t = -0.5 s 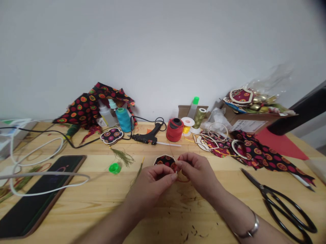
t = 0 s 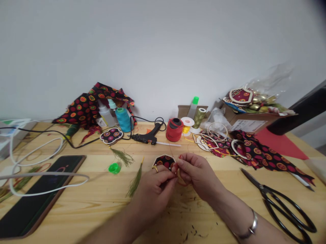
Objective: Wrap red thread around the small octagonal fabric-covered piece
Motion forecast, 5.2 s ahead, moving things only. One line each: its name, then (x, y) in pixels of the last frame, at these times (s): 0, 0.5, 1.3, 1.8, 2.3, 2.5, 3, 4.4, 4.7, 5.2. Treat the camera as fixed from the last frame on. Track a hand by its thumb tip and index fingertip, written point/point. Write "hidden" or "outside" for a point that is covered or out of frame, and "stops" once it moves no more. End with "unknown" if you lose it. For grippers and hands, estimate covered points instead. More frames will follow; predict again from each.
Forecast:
red cord: (176, 167) (178, 169) (173, 167) (173, 167) (174, 168) (173, 167) (169, 166) (171, 170) (172, 170) (173, 168)
left hand: (176, 178)/(183, 180) (162, 164)/(161, 151) (169, 173)/(179, 170) (174, 172)/(176, 172) (175, 174)/(175, 176) (174, 173)/(173, 176) (168, 163)/(171, 165) (171, 167)/(173, 172) (173, 169)/(175, 172) (173, 168)/(176, 173)
right hand: (177, 159)/(179, 167) (175, 162)/(180, 167) (172, 168)/(176, 170) (172, 169)/(175, 171) (171, 170)/(176, 172) (171, 167)/(174, 170) (174, 166)/(172, 174) (171, 165)/(172, 166) (173, 164)/(174, 168) (174, 164)/(175, 168)

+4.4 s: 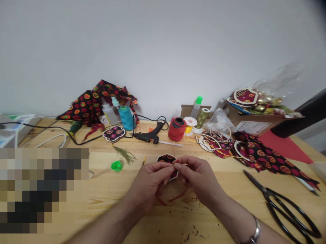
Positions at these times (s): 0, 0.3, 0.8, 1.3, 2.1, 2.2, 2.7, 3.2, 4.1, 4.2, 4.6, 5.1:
red cord: (174, 169) (175, 169) (176, 168) (175, 168) (176, 167) (177, 167) (178, 169) (179, 170) (179, 176) (179, 176) (177, 174) (177, 174)
left hand: (175, 166)/(176, 171) (176, 168)/(178, 171) (177, 168)/(179, 172) (175, 166)/(176, 173) (176, 168)/(178, 170) (176, 167)/(177, 172) (180, 176)/(181, 180) (178, 176)/(184, 179) (177, 173)/(181, 165) (177, 172)/(181, 169) (177, 170)/(179, 173) (177, 171)/(178, 174)
right hand: (175, 164)/(175, 166) (177, 164)/(177, 167) (177, 163)/(178, 167) (175, 164)/(175, 168) (179, 163)/(179, 167) (180, 163)/(179, 167) (179, 163)/(180, 168) (180, 162)/(181, 168) (176, 166)/(178, 170) stops

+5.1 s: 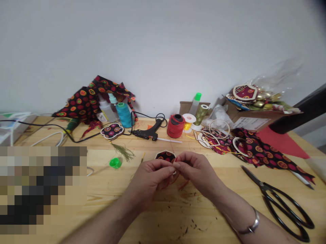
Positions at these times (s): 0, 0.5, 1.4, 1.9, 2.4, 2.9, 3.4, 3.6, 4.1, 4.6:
red cord: (175, 170) (176, 170) (172, 163) (167, 166) (167, 166) (169, 169) (174, 164) stops
left hand: (175, 167)/(177, 170) (175, 166)/(176, 172) (170, 160)/(173, 162) (168, 159)/(170, 162) (169, 159)/(169, 160) (174, 164)/(177, 167) (175, 167)/(178, 166) (175, 167)/(178, 167) (175, 167)/(177, 168) (174, 164)/(175, 168)
right hand: (173, 164)/(176, 166) (174, 164)/(176, 165) (177, 161)/(176, 168) (171, 181)/(169, 184) (173, 192)/(172, 194) (174, 161)/(173, 161) (175, 160)/(177, 164) (175, 160)/(178, 164) (175, 160)/(177, 164) (173, 163)/(173, 166)

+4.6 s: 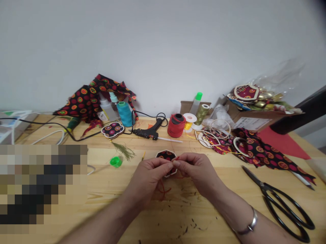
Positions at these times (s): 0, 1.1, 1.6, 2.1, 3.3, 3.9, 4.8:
left hand: (174, 164)/(176, 167) (180, 171)/(179, 177) (180, 172)/(181, 174) (153, 149)/(155, 141) (176, 166)/(179, 168) (175, 167)/(176, 170) (170, 158)/(172, 159)
right hand: (173, 162)/(174, 165) (179, 159)/(178, 161) (179, 157)/(182, 165) (179, 157)/(183, 164) (176, 164)/(177, 165) (175, 166)/(177, 167) (178, 165)/(177, 169)

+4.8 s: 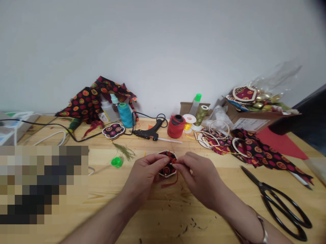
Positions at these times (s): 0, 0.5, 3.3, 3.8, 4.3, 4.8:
red cord: (173, 165) (171, 163) (177, 179) (183, 172) (179, 161) (166, 156)
left hand: (170, 158)/(172, 159) (169, 159)/(169, 162) (174, 177)/(173, 182) (182, 167)/(177, 172) (179, 157)/(179, 162) (164, 151)/(163, 155)
right hand: (178, 165)/(177, 168) (166, 197)/(164, 196) unknown

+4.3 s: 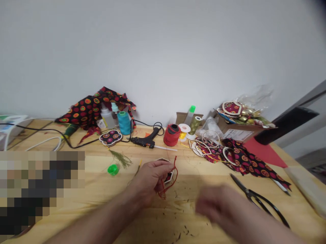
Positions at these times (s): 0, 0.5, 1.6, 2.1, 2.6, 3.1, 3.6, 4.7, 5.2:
red cord: (175, 169) (163, 163) stops
left hand: (175, 165)/(174, 170) (161, 159)/(160, 163) (157, 157)/(158, 160) (158, 158)/(159, 160) (159, 158)/(160, 160) (159, 158)/(159, 161) (159, 158)/(160, 160) (160, 157)/(159, 161) (160, 157)/(158, 162)
right hand: (189, 179)/(189, 186) (167, 177)/(164, 154) (160, 186)/(158, 158) (164, 181)/(161, 156) (166, 181)/(161, 157) (165, 180)/(160, 157) (162, 182)/(159, 159) (166, 180)/(161, 156) (165, 181)/(161, 157)

